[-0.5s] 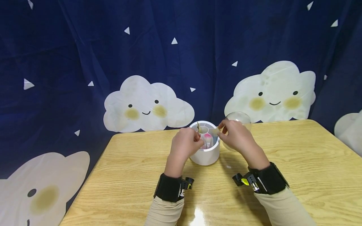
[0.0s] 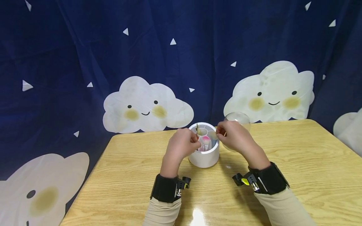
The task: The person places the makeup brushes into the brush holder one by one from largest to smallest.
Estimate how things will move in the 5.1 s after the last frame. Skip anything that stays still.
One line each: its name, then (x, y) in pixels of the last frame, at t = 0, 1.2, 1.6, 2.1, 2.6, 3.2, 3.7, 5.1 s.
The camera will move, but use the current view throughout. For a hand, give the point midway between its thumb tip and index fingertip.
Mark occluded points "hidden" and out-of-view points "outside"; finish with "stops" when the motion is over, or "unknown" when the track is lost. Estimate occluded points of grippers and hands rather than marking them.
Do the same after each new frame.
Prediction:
clear dome lid: (237, 126) (237, 126) (233, 132) (232, 131) (227, 120) (205, 106) (196, 120) (197, 126)
left hand: (199, 145) (188, 133) (201, 140) stops
right hand: (220, 136) (231, 114) (232, 112) (230, 119) (228, 109) (209, 94) (200, 105) (197, 115)

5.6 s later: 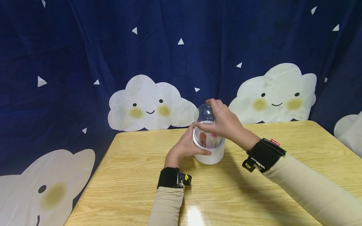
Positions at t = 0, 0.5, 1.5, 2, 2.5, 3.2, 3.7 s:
white round brush holder: (209, 149) (209, 149) (214, 147) (213, 144) (213, 141) (210, 137) (209, 138)
clear dome lid: (208, 125) (208, 125) (217, 121) (214, 120) (213, 118) (210, 115) (209, 115)
orange-bristled makeup brush: (203, 138) (203, 138) (214, 135) (212, 135) (211, 132) (206, 128) (205, 129)
left hand: (207, 137) (205, 137) (206, 135) (208, 133) (206, 131) (203, 131) (202, 130)
right hand: (203, 114) (203, 110) (215, 110) (211, 112) (211, 110) (208, 106) (208, 106)

